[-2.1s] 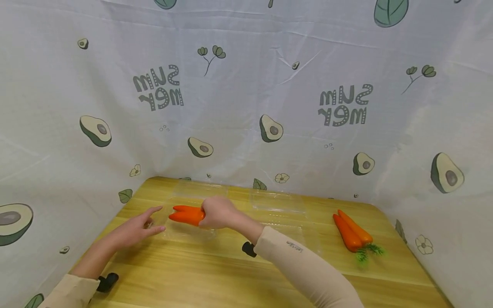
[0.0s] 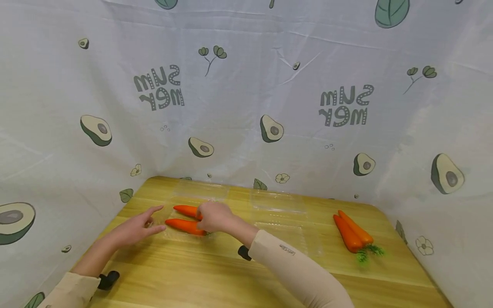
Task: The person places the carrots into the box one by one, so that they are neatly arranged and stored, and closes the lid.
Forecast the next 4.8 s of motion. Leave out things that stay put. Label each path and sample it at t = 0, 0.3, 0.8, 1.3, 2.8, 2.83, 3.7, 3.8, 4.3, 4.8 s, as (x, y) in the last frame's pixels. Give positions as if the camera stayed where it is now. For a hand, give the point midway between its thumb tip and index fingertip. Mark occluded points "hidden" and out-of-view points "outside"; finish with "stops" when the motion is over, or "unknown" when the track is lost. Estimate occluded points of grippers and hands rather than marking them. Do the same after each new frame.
left hand: (171, 219) (171, 219) (171, 219) (171, 219) (222, 232) (223, 232) (243, 244) (244, 244) (251, 242) (259, 240)
right hand: (209, 227) (211, 228) (223, 223) (236, 224) (270, 230) (271, 230) (294, 235) (296, 235) (306, 235) (315, 234)

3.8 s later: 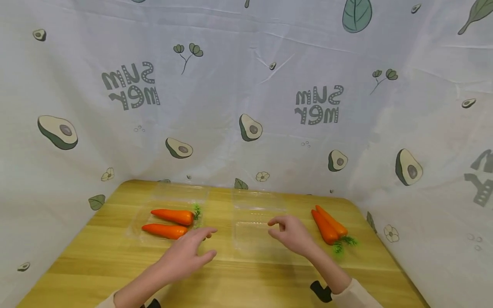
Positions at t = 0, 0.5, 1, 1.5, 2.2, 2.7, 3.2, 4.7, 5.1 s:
left hand: (226, 243) (233, 241) (241, 238) (244, 235) stops
right hand: (277, 230) (286, 230) (295, 228) (303, 227) (314, 226) (322, 224) (330, 225) (341, 231) (341, 232)

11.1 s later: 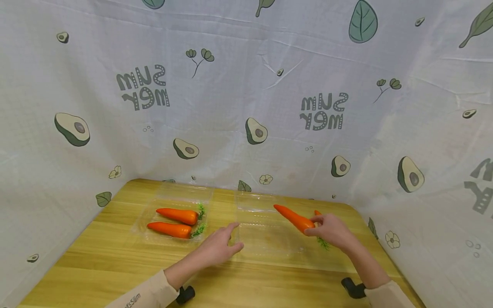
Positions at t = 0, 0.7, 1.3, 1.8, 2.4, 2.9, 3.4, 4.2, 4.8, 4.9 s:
orange carrot with green leaves: (296, 219) (287, 220) (278, 222) (271, 224) (264, 226) (261, 227) stops
right hand: (316, 231) (306, 230) (299, 231) (293, 232) (287, 231) stops

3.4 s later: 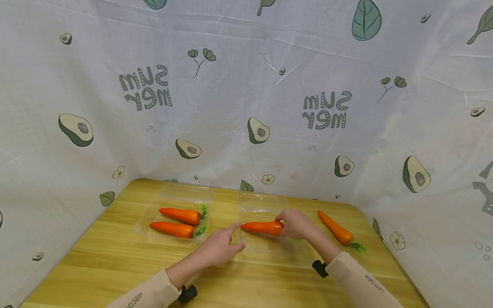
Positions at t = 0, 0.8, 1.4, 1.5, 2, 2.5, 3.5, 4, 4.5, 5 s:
right hand: (288, 232) (289, 232) (290, 231) (291, 230) (296, 226) (307, 224) (331, 221) (341, 223) (347, 226) (352, 228)

